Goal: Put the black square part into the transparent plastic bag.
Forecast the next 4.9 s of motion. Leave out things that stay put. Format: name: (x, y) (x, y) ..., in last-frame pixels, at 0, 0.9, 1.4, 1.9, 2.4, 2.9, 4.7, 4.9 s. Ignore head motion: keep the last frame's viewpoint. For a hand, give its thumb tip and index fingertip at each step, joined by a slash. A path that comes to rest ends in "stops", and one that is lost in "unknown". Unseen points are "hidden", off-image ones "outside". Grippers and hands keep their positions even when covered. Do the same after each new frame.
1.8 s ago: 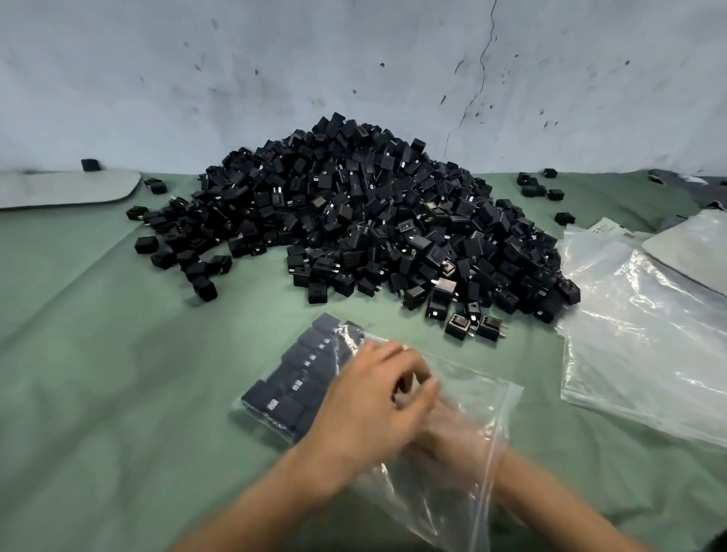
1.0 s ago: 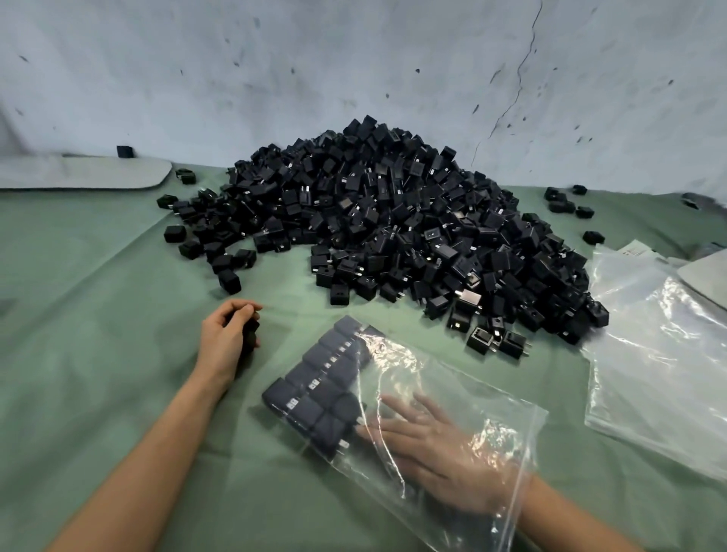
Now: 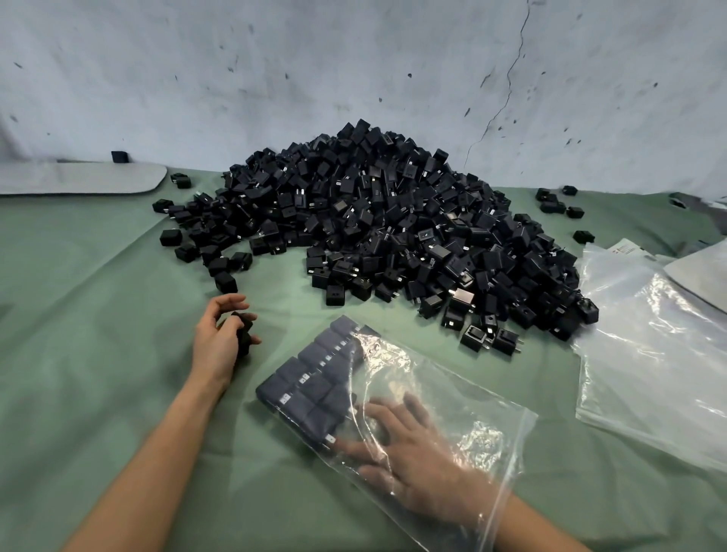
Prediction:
black square charger: (237, 324) (241, 312) (248, 313) (269, 314) (482, 395) (471, 387) (329, 402) (328, 403)
black square charger: (241, 346) (243, 344) (246, 348) (255, 357) (456, 410) (430, 416) hidden (299, 373)
left hand: (235, 323)/(246, 300) (238, 308)/(234, 292) (245, 308)/(244, 296) (278, 318)/(272, 299) (509, 420)/(476, 397) (475, 408)/(475, 369) (342, 336)/(350, 341) (304, 342)/(320, 332)
right hand: (359, 462)/(357, 453) (365, 457)/(345, 408) (356, 423)/(345, 414) (472, 488)/(473, 479) (518, 402)/(478, 388) (535, 419)/(491, 394) (384, 443)/(366, 406) (375, 422)/(357, 392)

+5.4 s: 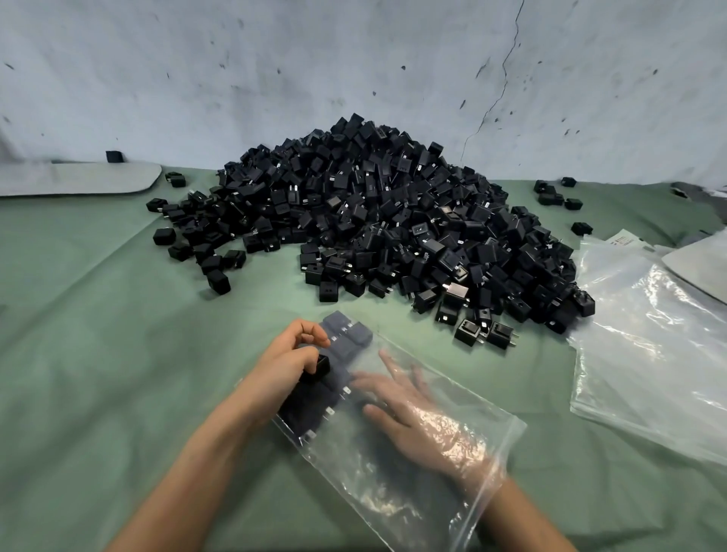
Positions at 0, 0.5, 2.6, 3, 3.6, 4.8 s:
black square charger: (317, 365) (367, 357) (355, 383) (351, 380) (346, 375) (346, 375)
black square charger: (328, 291) (328, 291) (328, 291) (328, 291) (340, 284) (543, 469)
left hand: (309, 371)/(327, 344) (373, 385)/(371, 348) (359, 356)/(349, 312) (358, 359)/(355, 320) (357, 288)/(352, 288) (519, 518)/(492, 451)
right hand: (362, 399)/(343, 381) (510, 494)/(523, 527) (376, 415)/(369, 377) (378, 427)/(372, 380) (536, 471)/(520, 473) (555, 500)/(531, 484)

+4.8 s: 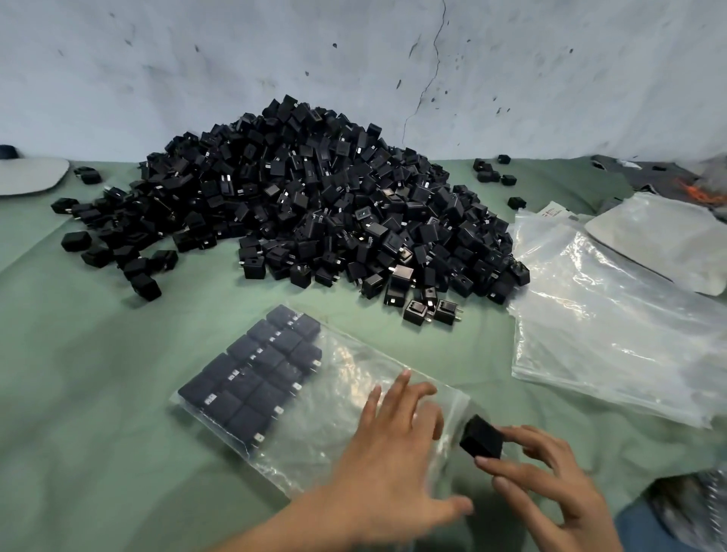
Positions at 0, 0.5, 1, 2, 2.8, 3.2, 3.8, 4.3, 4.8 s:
transparent zip bag: (324, 412) (327, 411) (332, 416) (344, 416) (329, 418) (329, 418) (329, 418) (329, 409) (303, 386)
black square charger: (480, 438) (400, 388) (347, 355) (304, 352) stops
black square charger: (300, 277) (300, 277) (300, 277) hidden (296, 281) (323, 388) (377, 376) (422, 364) (418, 347)
left hand: (466, 486)/(440, 426) (448, 437)/(442, 424) (323, 321)/(309, 278) (332, 278)/(324, 247) (322, 270)/(316, 286) (321, 365)/(362, 367) (373, 374)/(384, 367) (319, 368)/(334, 334) (297, 342)/(309, 306)
right hand: (496, 465)/(475, 452) (399, 456)/(383, 421) (337, 413)/(344, 360) (459, 505)/(439, 479) (420, 433)/(411, 420) (428, 394)/(413, 411) (374, 409)/(357, 399) (380, 414)/(400, 360) (419, 367)/(406, 353)

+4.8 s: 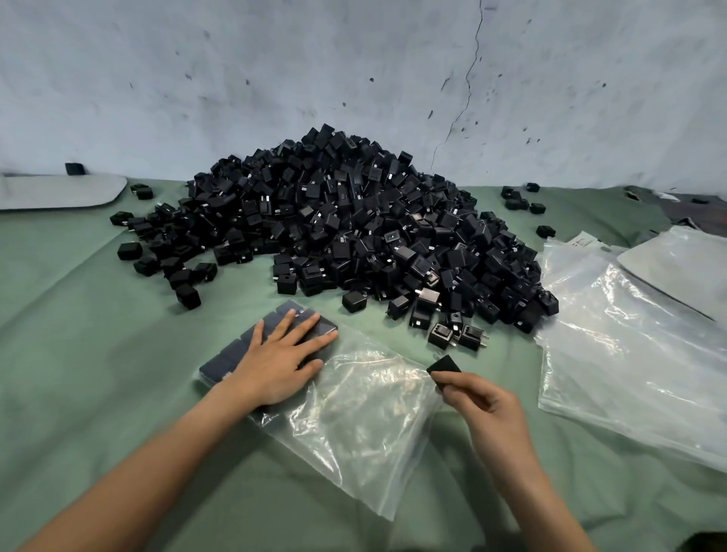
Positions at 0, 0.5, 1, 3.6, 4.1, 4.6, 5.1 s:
black square charger: (444, 370) (466, 399) (439, 434) hidden (283, 417) stops
black square charger: (354, 302) (354, 302) (354, 302) (354, 302) (357, 306) (448, 355) (443, 389)
left hand: (324, 357)/(337, 323) (424, 437)/(408, 429) (419, 430)/(406, 431) (411, 370)/(407, 370) (355, 311)/(368, 310) (413, 393)/(467, 351) (424, 377)/(433, 362)
right hand: (444, 391)/(432, 375) (471, 416)/(463, 389) (447, 464)/(424, 450) (356, 447)/(331, 427) (472, 428)/(455, 428) (442, 404)/(431, 370) (476, 416)/(447, 394)

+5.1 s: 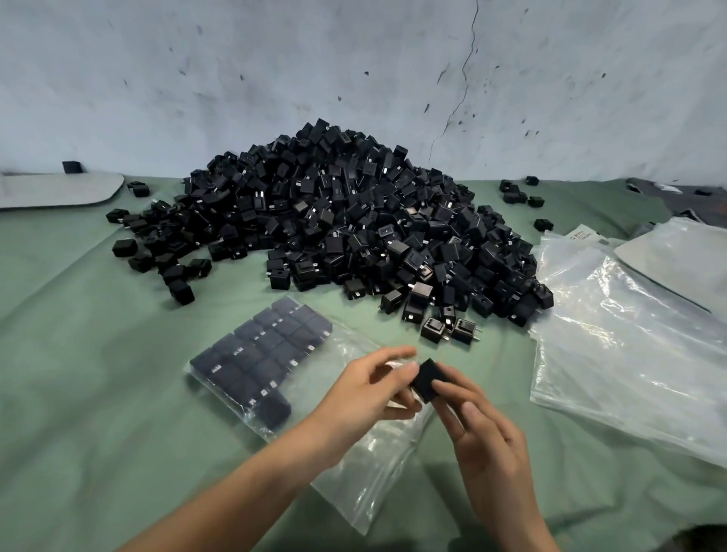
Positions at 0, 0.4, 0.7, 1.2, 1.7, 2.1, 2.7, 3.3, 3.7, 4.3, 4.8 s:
black square charger: (428, 381) (434, 403) (450, 426) (362, 408) (295, 394) (287, 390) stops
left hand: (411, 369)/(420, 354) (421, 390)/(412, 398) (427, 447)/(411, 410) (408, 444)/(397, 434) (284, 338)/(289, 331) (253, 354)/(257, 337) (251, 355)/(257, 339) (252, 356)/(257, 338) (250, 355)/(258, 336) (258, 353)/(269, 336) (267, 364)/(284, 355)
right hand: (462, 408)/(432, 386) (438, 440)/(415, 421) (456, 462)/(436, 443) (373, 448)/(356, 443) (324, 426)/(296, 398) (315, 411)/(285, 393) (301, 431)/(272, 400) (304, 452)/(274, 416) (308, 439)/(286, 407) (482, 315)/(497, 348) (432, 340)/(430, 321)

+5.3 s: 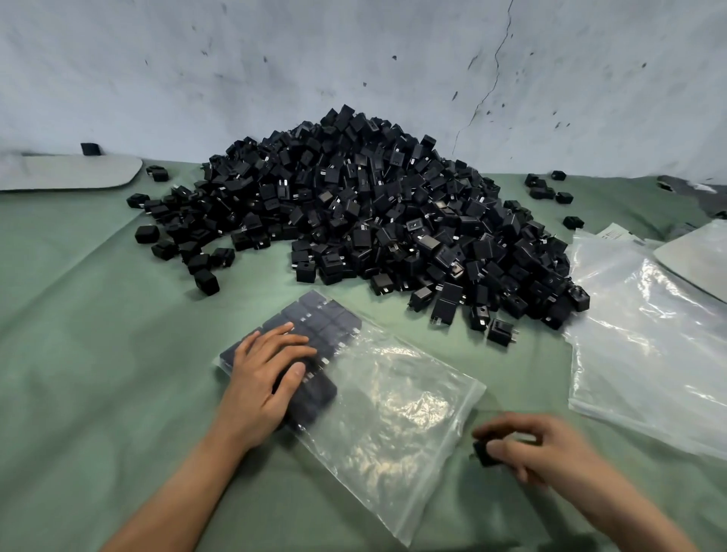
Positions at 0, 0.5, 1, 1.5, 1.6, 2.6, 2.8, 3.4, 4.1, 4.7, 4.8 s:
black square charger: (490, 451) (357, 382) (348, 380) (336, 368) (337, 369) (337, 369) (337, 369) (337, 369) hidden hidden hidden
black square charger: (420, 299) (420, 299) (420, 299) (420, 299) (420, 299) (497, 377) (482, 401) (473, 448) (369, 362) (353, 355) (353, 355)
left hand: (298, 358)/(314, 353) (307, 366)/(324, 363) (306, 363)/(321, 369) (307, 366)/(321, 371) (305, 367)/(318, 369) (479, 385)/(498, 364) (459, 400)/(489, 385) (452, 431)/(446, 433) (342, 341)/(326, 302) (342, 350)/(339, 312) (356, 348)/(350, 305)
right hand: (484, 454)/(474, 441) (363, 402)/(359, 367) (356, 419)/(347, 396) (346, 401)/(332, 379) (356, 411)/(346, 380) (542, 415)/(511, 415) (525, 418)/(486, 425) (473, 474)/(453, 470) (388, 416)/(372, 375) (382, 396)/(369, 368) (399, 413)/(388, 382)

